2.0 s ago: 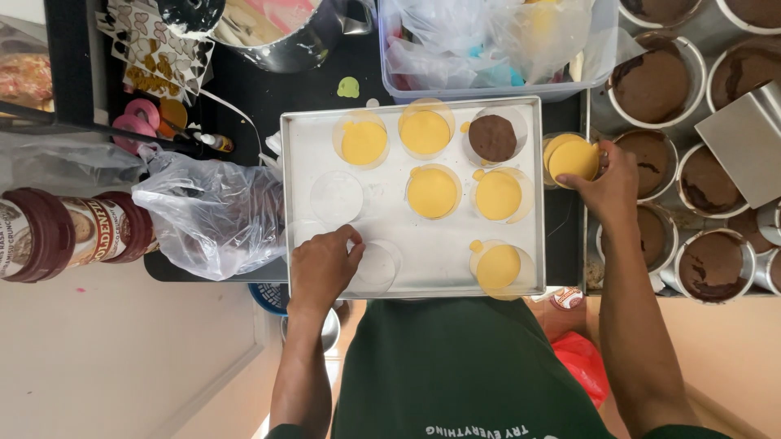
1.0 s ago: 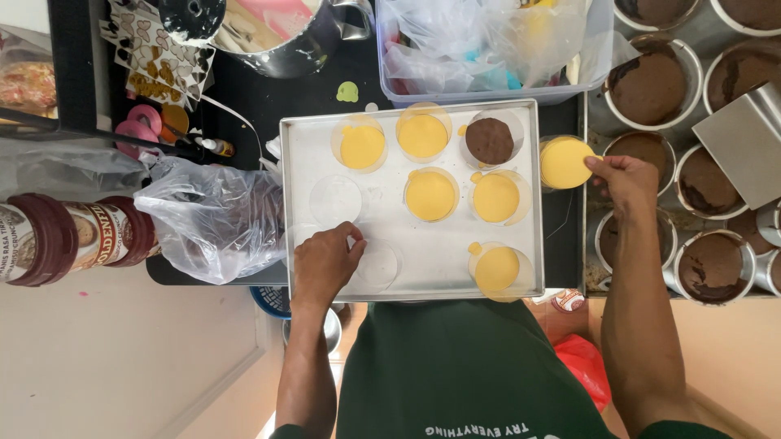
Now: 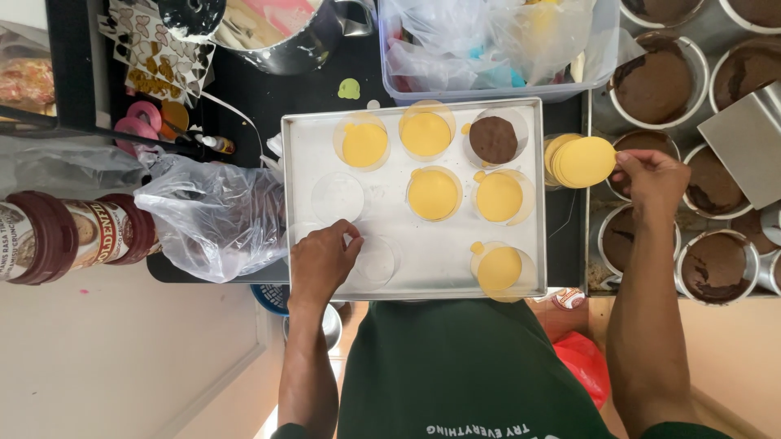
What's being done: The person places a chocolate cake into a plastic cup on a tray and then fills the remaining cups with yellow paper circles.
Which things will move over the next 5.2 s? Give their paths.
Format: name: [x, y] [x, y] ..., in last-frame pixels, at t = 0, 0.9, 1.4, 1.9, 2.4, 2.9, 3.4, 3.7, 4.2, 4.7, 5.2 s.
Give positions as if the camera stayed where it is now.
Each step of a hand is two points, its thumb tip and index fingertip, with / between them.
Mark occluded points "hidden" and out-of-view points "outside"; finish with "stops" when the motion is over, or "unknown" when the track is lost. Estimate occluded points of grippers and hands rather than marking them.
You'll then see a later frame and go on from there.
yellow paper circle: [586, 161] [495, 223] [436, 259] [436, 259] [438, 256] [417, 253] stops
clear plastic cup: [371, 261] [354, 253] [379, 262] [436, 263] [473, 246] [429, 257] [417, 257] stops
left hand: [358, 240]/[351, 238] [335, 232]/[325, 231] [364, 252]/[353, 251] [423, 240]/[407, 245] [440, 272]/[430, 234] [392, 256]/[389, 224] [380, 255]/[379, 239] [387, 252]/[384, 241] [387, 247]/[383, 240] [325, 224]/[315, 209] [332, 225]/[322, 208]
right hand: [620, 154]/[621, 154] [505, 193]/[495, 188] [452, 234]/[436, 217] [455, 248]/[457, 239] [488, 217]/[491, 215] [455, 241]/[463, 244] [438, 244]/[447, 246] [436, 247]/[446, 248] [438, 248]/[447, 248] [590, 140]/[602, 129] [587, 155]/[612, 149]

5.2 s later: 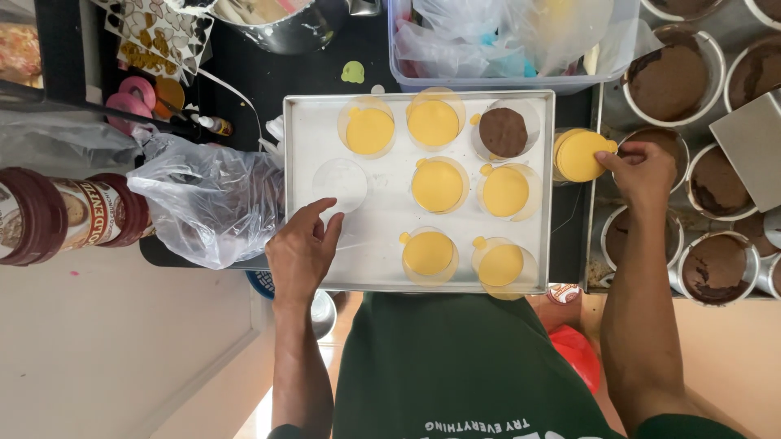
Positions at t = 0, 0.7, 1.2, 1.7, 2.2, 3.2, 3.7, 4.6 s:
yellow paper circle: [583, 156] [588, 155] [600, 153] [607, 149] [600, 151] [515, 114] [367, 210] [382, 200]
clear plastic cup: [339, 185] [340, 187] [340, 188] [337, 189] [341, 191] [303, 181] [275, 198] [375, 202]
left hand: [340, 219]/[330, 201] [353, 220]/[344, 214] [349, 214]/[340, 212] [350, 214]/[342, 213] [355, 215]/[345, 214] [315, 210]/[304, 210] [289, 228]/[281, 224] [387, 238]/[378, 221]
right hand: [599, 154]/[624, 148] [609, 151]/[623, 151] [631, 150]/[637, 152] [644, 145]/[647, 145] [636, 149]/[638, 149] [558, 105]/[561, 92] [354, 193]/[344, 195] [546, 151]/[541, 128]

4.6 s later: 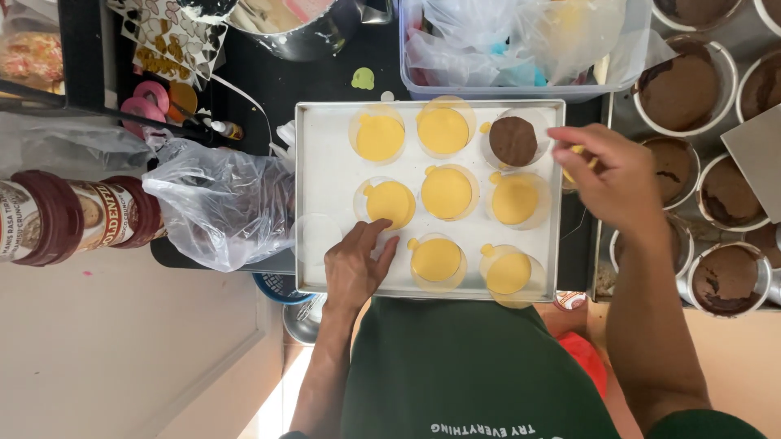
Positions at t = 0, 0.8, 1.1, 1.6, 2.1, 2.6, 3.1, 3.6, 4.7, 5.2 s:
yellow paper circle: hidden [612, 157] [613, 157] [612, 158] [606, 158] [603, 157] [606, 153] [612, 154] [634, 179] [611, 163]
left hand: [395, 240]/[387, 223] [410, 228]/[404, 222] [410, 227]/[406, 222] [409, 232]/[404, 223] [398, 240]/[383, 217] [291, 216]/[277, 206] [290, 217]/[277, 207] [293, 216]/[281, 209] [299, 214]/[283, 209] [301, 211]/[284, 203]
right hand: [555, 156]/[550, 133] [631, 167]/[629, 150] [633, 169]/[630, 151] [641, 164]/[637, 148] [608, 167]/[653, 144] [621, 157]/[634, 159] [644, 152]/[643, 151] [656, 142]/[654, 145] [671, 174]/[657, 179] [645, 150]/[647, 149]

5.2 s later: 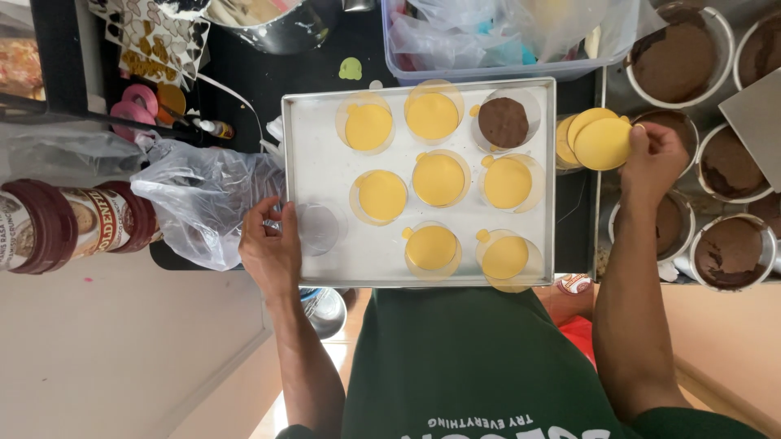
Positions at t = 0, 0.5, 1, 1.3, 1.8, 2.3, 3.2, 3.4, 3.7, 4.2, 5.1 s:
yellow paper circle: [604, 143] [586, 147] hidden hidden hidden [641, 171] [365, 254] stops
clear plastic cup: [311, 229] [311, 228] [311, 226] [310, 228] [317, 227] [311, 228] [301, 278] [334, 268] [348, 263] [355, 257] [359, 259]
left hand: [292, 206]/[274, 199] [291, 206]/[275, 199] [285, 205]/[270, 201] [283, 202]/[269, 198] [296, 214]/[279, 205] [290, 221]/[281, 217] [267, 276]/[258, 273] [297, 263]/[288, 261] [316, 256]/[308, 256] [325, 253]/[317, 253] [329, 245]/[312, 238]
right hand: [638, 127]/[640, 126] [597, 133]/[614, 126] [586, 163]/[592, 167] [555, 203]/[555, 185] [554, 200]/[555, 192] [666, 178]/[664, 165] [374, 254]/[346, 238] [379, 247]/[361, 231] [391, 258]/[383, 245] [411, 251]/[403, 236] [477, 211]/[471, 194]

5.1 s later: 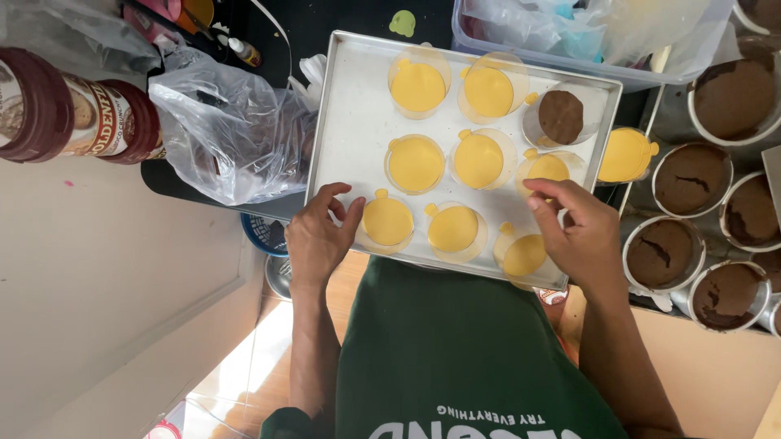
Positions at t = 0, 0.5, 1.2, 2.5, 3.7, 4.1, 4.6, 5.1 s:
clear plastic cup: [414, 163] [414, 163] [415, 167] [422, 166] [460, 158] stops
left hand: [362, 202]/[346, 191] [390, 158]/[376, 150] [395, 152]/[383, 152] [377, 148]/[370, 148] [417, 57]/[413, 55] [410, 56]/[404, 53] [391, 75]/[385, 74] [402, 68]/[387, 56]
right hand: [528, 201]/[526, 184] [561, 194]/[563, 176] [573, 195]/[577, 176] [582, 195]/[586, 176] [601, 204]/[607, 186] [602, 202]/[607, 185] stops

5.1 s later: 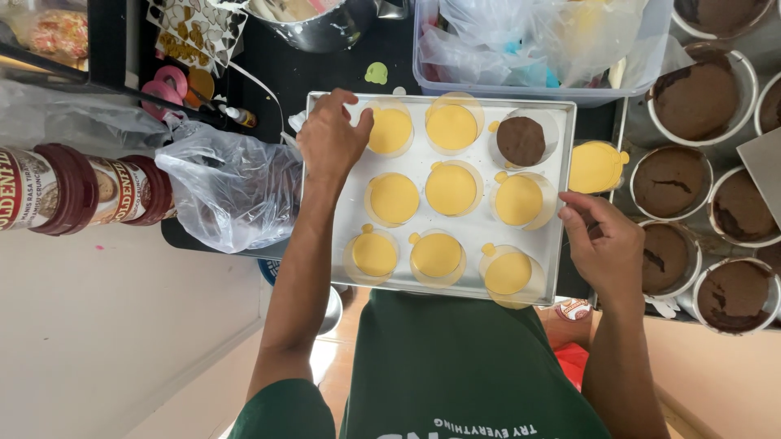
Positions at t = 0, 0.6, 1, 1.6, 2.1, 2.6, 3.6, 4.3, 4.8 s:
left hand: [366, 113]/[352, 105] [438, 100]/[430, 95] [465, 141]/[460, 136] [465, 160]/[459, 156] [440, 158]/[435, 156] [446, 165]/[431, 168] [472, 165]/[469, 159] [447, 170]/[430, 175] [437, 169]/[424, 174]
right hand: [562, 209]/[566, 194] [572, 212]/[575, 196] [556, 204]/[559, 190] [555, 189]/[559, 185] [542, 178]/[541, 172] [551, 193]/[559, 186] [562, 189]/[566, 182] [571, 187]/[575, 180] [572, 189]/[576, 183]

